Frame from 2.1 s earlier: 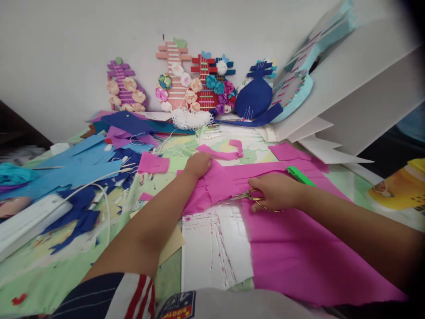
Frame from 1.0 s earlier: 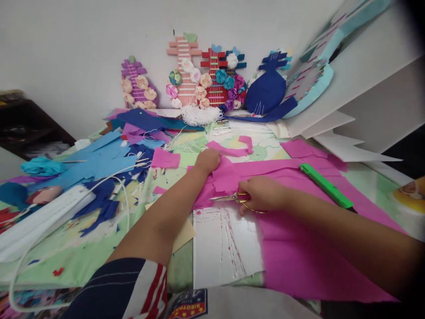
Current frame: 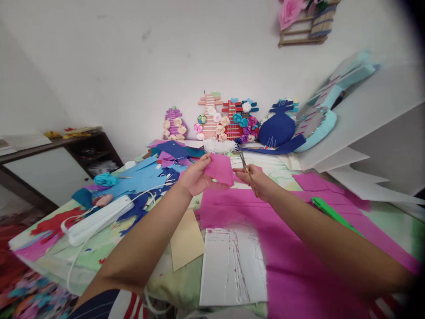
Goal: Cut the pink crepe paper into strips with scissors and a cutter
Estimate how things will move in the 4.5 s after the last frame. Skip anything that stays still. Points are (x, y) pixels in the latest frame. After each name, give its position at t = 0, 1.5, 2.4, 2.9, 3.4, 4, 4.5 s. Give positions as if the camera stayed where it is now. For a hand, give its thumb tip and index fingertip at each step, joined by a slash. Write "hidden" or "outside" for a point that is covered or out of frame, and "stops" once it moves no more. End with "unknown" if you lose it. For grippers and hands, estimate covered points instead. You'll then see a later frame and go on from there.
gold-handled scissors: (246, 170) (276, 185) (273, 185) (271, 191) (273, 199) (265, 213) (281, 194)
small pink crepe paper piece: (220, 170) (248, 193) (236, 174) (234, 167) (233, 171) (235, 196) (220, 180)
left hand: (212, 159)/(219, 157) (260, 215)/(259, 214) (238, 174)/(238, 171) (237, 167)/(234, 164) (234, 172)/(230, 166) (243, 195)/(242, 190) (231, 186)/(229, 181)
right hand: (234, 172)/(241, 172) (258, 189)/(268, 191) (262, 187)/(274, 189) (262, 196)/(272, 194) (261, 199)/(274, 200) (255, 220)/(266, 218) (272, 198)/(272, 202)

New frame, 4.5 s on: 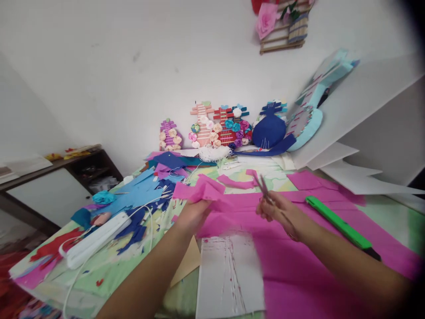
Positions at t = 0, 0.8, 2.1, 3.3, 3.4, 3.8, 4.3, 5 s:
gold-handled scissors: (268, 198) (260, 197) (256, 206) (253, 213) (251, 216) (252, 216) (253, 214) (252, 226)
small pink crepe paper piece: (207, 191) (232, 215) (230, 223) (233, 223) (233, 229) (236, 232) (213, 214) (221, 219)
left hand: (217, 196)/(216, 190) (232, 201)/(230, 199) (222, 214)/(224, 213) (228, 217)/(225, 209) (229, 216)/(230, 212) (241, 223)/(238, 226) (213, 199)/(212, 201) (217, 213)/(217, 214)
right hand: (259, 203)/(261, 207) (247, 207)/(252, 203) (242, 214)/(250, 209) (241, 222)/(245, 214) (241, 228)/(244, 217) (242, 224)/(246, 218) (248, 221)/(259, 218) (251, 239)/(255, 230)

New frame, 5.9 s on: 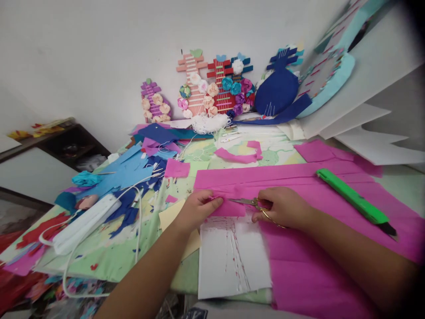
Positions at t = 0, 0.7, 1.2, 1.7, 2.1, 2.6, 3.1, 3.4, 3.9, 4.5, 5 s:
gold-handled scissors: (256, 204) (254, 206) (253, 208) (253, 208) (253, 209) (252, 211) (253, 209) (260, 194) (234, 215) (233, 208) (223, 220)
small pink crepe paper piece: (227, 205) (233, 208) (238, 216) (238, 222) (237, 225) (238, 229) (240, 232) (237, 236) (219, 273) (214, 292) (213, 301)
left hand: (222, 199)/(222, 203) (225, 203)/(225, 207) (228, 210)/(230, 215) (228, 210)/(231, 214) (230, 212)/(226, 219) (232, 217)/(227, 223) (235, 216)/(233, 220) (233, 223)/(233, 223) (221, 259)/(226, 262) (220, 289)/(223, 290) (221, 295)/(223, 299)
right hand: (252, 218)/(267, 209) (251, 220)/(268, 211) (251, 222)/(263, 213) (257, 215)/(263, 215) (255, 216)/(265, 216) (253, 218)/(263, 218) (252, 216)/(266, 216) (248, 204)/(256, 199) (238, 229)/(241, 215) (229, 226)/(239, 212) (232, 224)/(231, 223)

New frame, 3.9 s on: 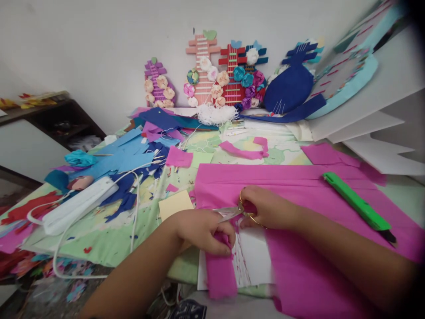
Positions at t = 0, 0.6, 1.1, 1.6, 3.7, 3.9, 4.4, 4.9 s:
gold-handled scissors: (239, 210) (237, 205) (224, 217) (295, 129) (422, 159) (423, 146) (367, 196) (324, 209)
small pink crepe paper piece: (221, 266) (217, 281) (218, 288) (216, 284) (320, 160) (334, 151) (324, 154) (324, 154)
left hand: (226, 253)/(231, 256) (223, 282)/(226, 284) (223, 289)/(225, 292) (224, 285)/(227, 287) (348, 142)/(349, 138) (354, 160)/(345, 152) (281, 189)/(263, 171) (275, 188)/(259, 171)
right hand: (243, 224)/(246, 211) (234, 221)/(244, 208) (236, 219)/(235, 218) (289, 137)/(298, 137) (362, 167)/(363, 170) (365, 155)/(373, 157) (349, 207)/(356, 196) (310, 222)/(315, 207)

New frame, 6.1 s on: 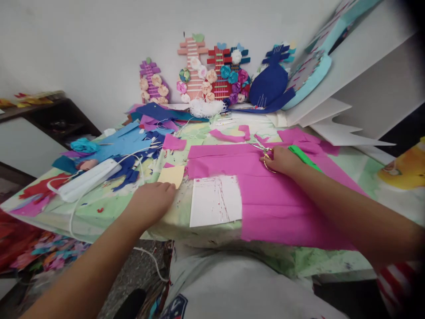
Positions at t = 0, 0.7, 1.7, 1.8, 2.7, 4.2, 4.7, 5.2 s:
gold-handled scissors: (267, 153) (260, 149) (293, 139) (318, 135) (333, 164) stops
pale yellow card: (171, 179) (209, 166) (251, 172) (254, 172) (243, 154) (238, 176) (239, 181) (239, 181)
left hand: (167, 193)/(171, 194) (200, 190)/(206, 186) (260, 208)/(261, 210) (262, 211)/(262, 214) (269, 196)/(272, 191) (242, 238)/(237, 240) stops
right hand: (262, 158)/(271, 159) (255, 153)/(265, 151) (292, 142)/(299, 146) (310, 140)/(321, 145) (256, 158)/(259, 149) (240, 198)/(242, 177) stops

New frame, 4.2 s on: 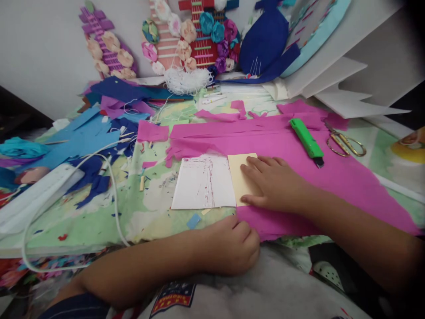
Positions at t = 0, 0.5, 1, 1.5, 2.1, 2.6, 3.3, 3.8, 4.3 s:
green box cutter: (306, 141) (306, 141) (306, 141) (306, 141) (306, 141) (306, 141) (286, 110) (266, 129) (270, 125)
pale yellow card: (244, 179) (245, 181) (245, 181) (246, 178) (253, 182) (256, 180) stops
left hand: (252, 249)/(246, 250) (251, 251)/(245, 250) (249, 249)/(244, 249) (260, 242)/(251, 222) (262, 227)/(253, 207) (262, 191)/(253, 191) (262, 193)/(259, 179) stops
right hand: (243, 198)/(243, 170) (243, 198)/(244, 172) (244, 199)/(245, 173) (246, 194)/(247, 173) (245, 187)/(238, 167) (302, 125)/(312, 125) (271, 104)/(260, 116) (244, 140)/(242, 136) (246, 136)/(243, 135)

